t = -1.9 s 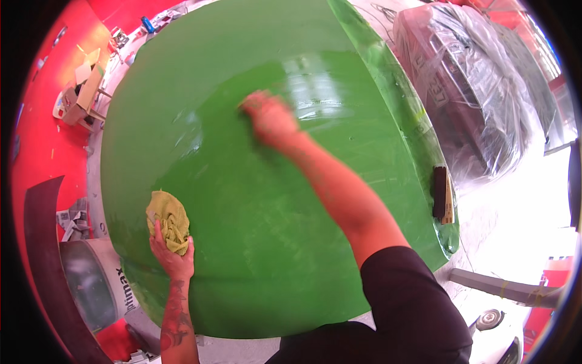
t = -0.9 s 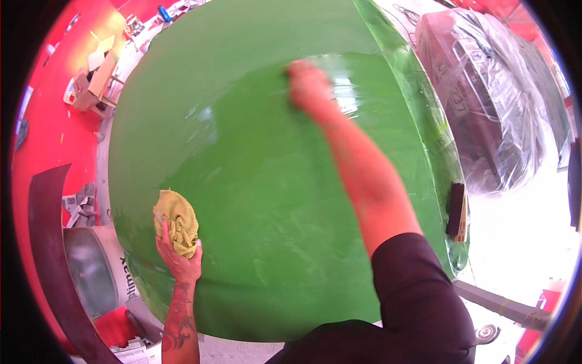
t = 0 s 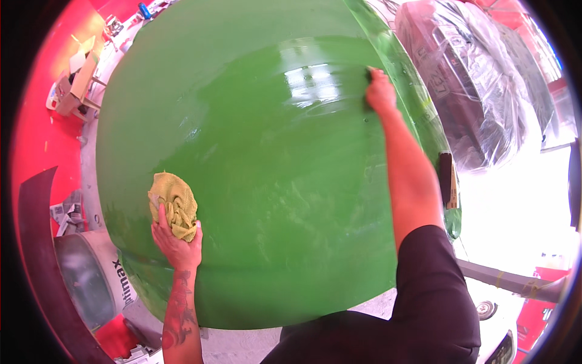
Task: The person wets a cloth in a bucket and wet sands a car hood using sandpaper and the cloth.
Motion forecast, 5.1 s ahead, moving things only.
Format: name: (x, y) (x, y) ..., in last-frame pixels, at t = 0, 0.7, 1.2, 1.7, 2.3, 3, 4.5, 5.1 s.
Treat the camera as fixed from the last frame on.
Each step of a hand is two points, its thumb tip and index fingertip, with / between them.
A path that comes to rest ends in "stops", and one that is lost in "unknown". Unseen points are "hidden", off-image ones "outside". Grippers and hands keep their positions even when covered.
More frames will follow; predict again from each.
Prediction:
yellow cloth: (174, 206) (170, 209) (169, 207) (166, 211) (166, 214) (167, 217) (169, 209) (170, 207)
dark folded sandpaper: (372, 78) (259, 143) (404, 163) (382, 114) (364, 84) (246, 82) (269, 127) (290, 138)
left hand: (195, 224)/(161, 207) (191, 224)/(158, 209) (191, 227)/(157, 209) (186, 229)/(153, 212) (186, 234)/(153, 219) (188, 237)/(155, 221) (191, 225)/(155, 209) (192, 222)/(157, 206)
right hand: (364, 83)/(362, 73) (276, 153)/(263, 134) (403, 164)/(401, 145) (389, 125)/(384, 107) (367, 91)/(364, 79) (267, 77)/(255, 70) (286, 135)/(273, 117) (307, 147)/(294, 131)

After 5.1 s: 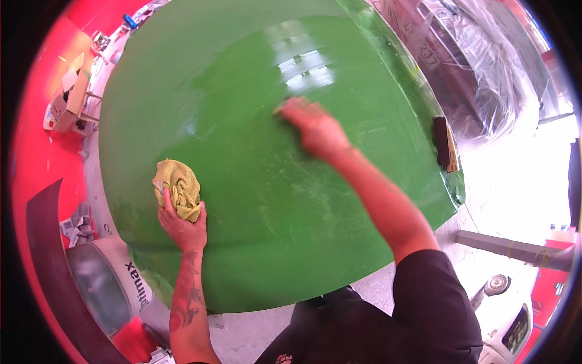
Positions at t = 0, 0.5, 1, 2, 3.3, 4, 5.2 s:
dark folded sandpaper: (291, 113) (286, 119) (267, 88) (244, 75) (370, 49) (297, 69) (375, 149)
right hand: (309, 120)/(295, 105) (308, 125)/(290, 108) (285, 93)/(275, 79) (262, 73)/(251, 66) (375, 59)/(367, 47) (308, 77)/(299, 67) (380, 167)/(378, 147)

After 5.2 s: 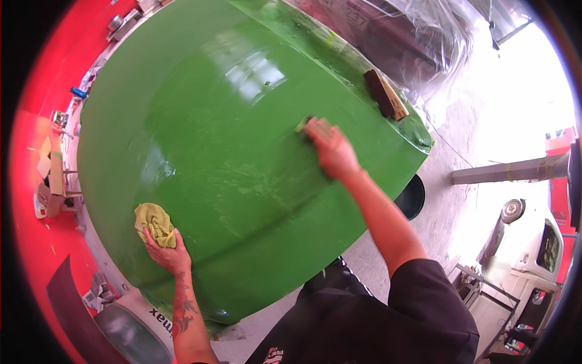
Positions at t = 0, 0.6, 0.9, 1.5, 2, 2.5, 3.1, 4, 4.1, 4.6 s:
yellow cloth: (156, 225) (156, 223) (156, 224) (159, 228) (158, 233) (161, 231) (162, 228) (162, 215) (160, 209) (157, 224)
dark folded sandpaper: (310, 128) (380, 132) (351, 107) (319, 92) (230, 85) (227, 61) (241, 44) (264, 180) (273, 203) (205, 216)
left hand: (172, 230)/(144, 228) (173, 229)/(144, 227) (174, 230)/(144, 227) (178, 236)/(147, 233) (180, 242)/(149, 239) (184, 241)/(153, 238) (185, 237)/(153, 235) (185, 229)/(150, 227) (187, 216)/(151, 214) (171, 350)/(165, 322)
right hand: (321, 143)/(312, 126) (377, 147)/(372, 129) (355, 117)/(349, 100) (328, 100)/(317, 85) (242, 87)/(225, 84) (242, 65)/(223, 63) (247, 48)/(238, 42) (278, 179)/(257, 173) (293, 209)/(271, 201) (223, 227)/(203, 214)

